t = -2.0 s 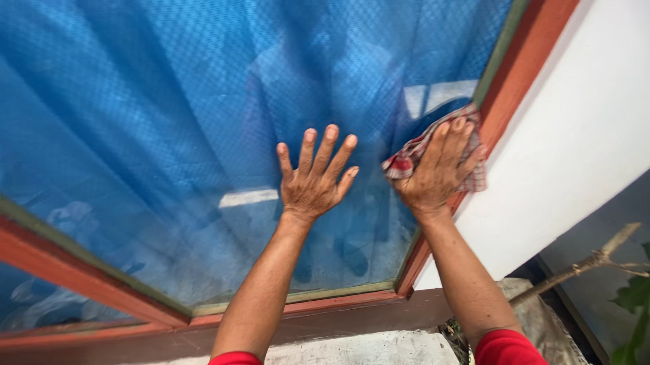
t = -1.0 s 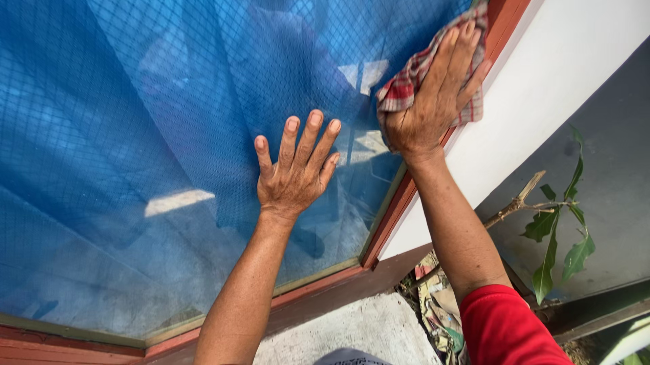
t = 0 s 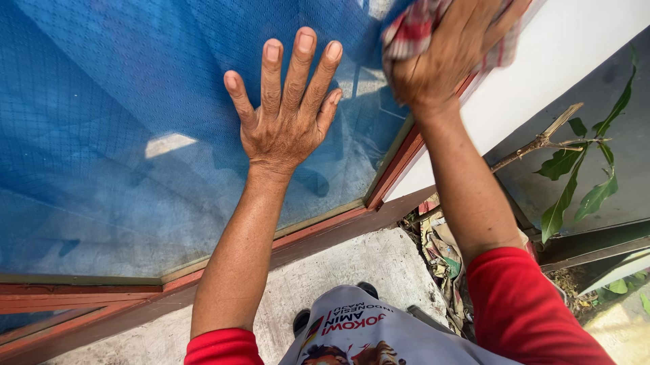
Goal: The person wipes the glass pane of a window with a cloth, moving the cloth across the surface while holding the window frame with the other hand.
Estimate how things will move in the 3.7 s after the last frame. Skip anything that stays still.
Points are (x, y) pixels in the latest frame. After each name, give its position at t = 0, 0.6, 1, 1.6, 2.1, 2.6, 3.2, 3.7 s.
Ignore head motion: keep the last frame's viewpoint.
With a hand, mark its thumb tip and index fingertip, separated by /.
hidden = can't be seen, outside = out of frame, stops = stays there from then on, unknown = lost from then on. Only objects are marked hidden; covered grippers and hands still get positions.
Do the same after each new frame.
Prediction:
red and white checkered cloth: (442, 34) (425, 73) (426, 66) (419, 65) stops

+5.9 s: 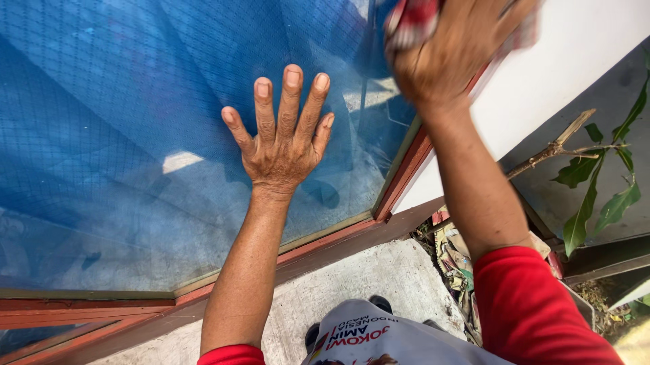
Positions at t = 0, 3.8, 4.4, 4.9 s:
red and white checkered cloth: (447, 20) (431, 27) (388, 153) (406, 21)
right hand: (412, 24)/outside (397, 36)/outside (364, 167)/(371, 143) (382, 42)/outside

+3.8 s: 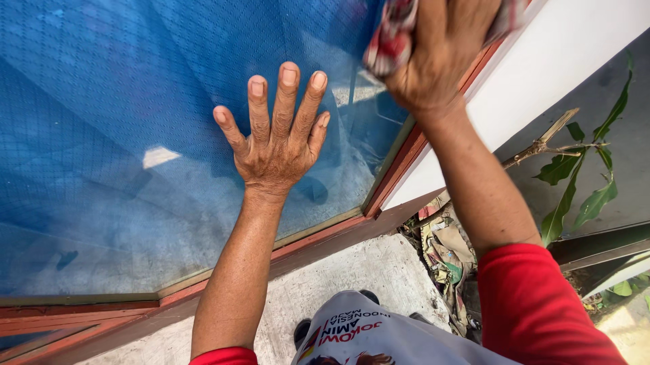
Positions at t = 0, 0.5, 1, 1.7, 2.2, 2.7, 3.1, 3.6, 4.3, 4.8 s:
red and white checkered cloth: (432, 25) (382, 153) (406, 19) (390, 110) outside (398, 2) (361, 134) (361, 136) (362, 140) (366, 94)
left hand: (319, 117)/(316, 88) (320, 119)/(318, 84) (319, 116)/(317, 82) (274, 131)/(250, 91) (276, 130)/(251, 97) (269, 131)/(250, 103) (270, 137)/(255, 113) (269, 139)/(254, 120) (278, 141)/(263, 111) (276, 135)/(258, 107)
right hand: (397, 33)/outside (357, 167)/(365, 143) (381, 40)/outside (354, 132)/(386, 90) (360, 17)/outside outside (334, 149)/(363, 115) unknown

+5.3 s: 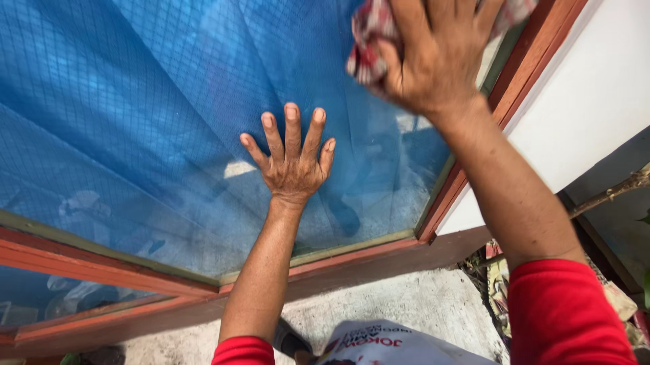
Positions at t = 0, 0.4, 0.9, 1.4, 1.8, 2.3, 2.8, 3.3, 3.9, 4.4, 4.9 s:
red and white checkered cloth: (416, 35) (402, 170) (399, 132) (394, 77) (388, 170) (382, 130) (373, 73) (374, 113) (370, 183) (365, 144) (358, 85)
left hand: (331, 139)/(319, 110) (329, 141)/(319, 113) (328, 141)/(318, 113) (327, 143)/(317, 115) (301, 152)/(281, 125) (303, 157)/(283, 132) (301, 158)/(282, 134) (302, 158)/(285, 133) (298, 161)/(283, 135) (293, 159)/(274, 132) (249, 138)/(215, 107)
right hand: (382, 57)/outside (373, 184)/(377, 159) unknown

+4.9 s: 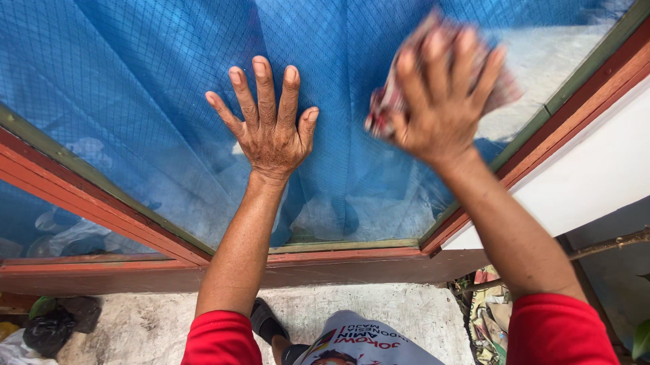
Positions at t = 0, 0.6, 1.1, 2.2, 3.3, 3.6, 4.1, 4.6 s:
red and white checkered cloth: (439, 77) (448, 70) (467, 2) outside outside (376, 2) (341, 150) outside
left hand: (314, 108)/(292, 69) (312, 110)/(293, 70) (312, 109)/(291, 71) (310, 111)/(291, 74) (279, 124)/(256, 92) stops
right hand: (393, 106)/(410, 56) (403, 89)/(422, 34) (419, 7)/outside outside outside outside (320, 153)/(359, 127) outside

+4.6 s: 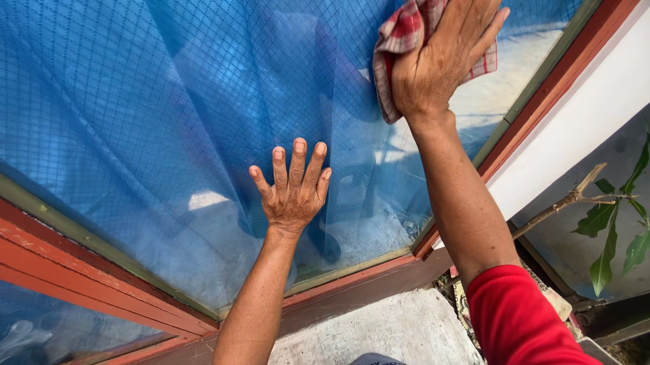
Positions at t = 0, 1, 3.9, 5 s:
red and white checkered cloth: (427, 49) (397, 104) (364, 129) (357, 102)
left hand: (329, 167)/(321, 145) (327, 175)/(321, 151) (292, 180)/(277, 154) (293, 181)/(280, 157)
right hand: (420, 15)/outside (384, 100)/(421, 57) (349, 120)/(389, 101) (354, 93)/(402, 67)

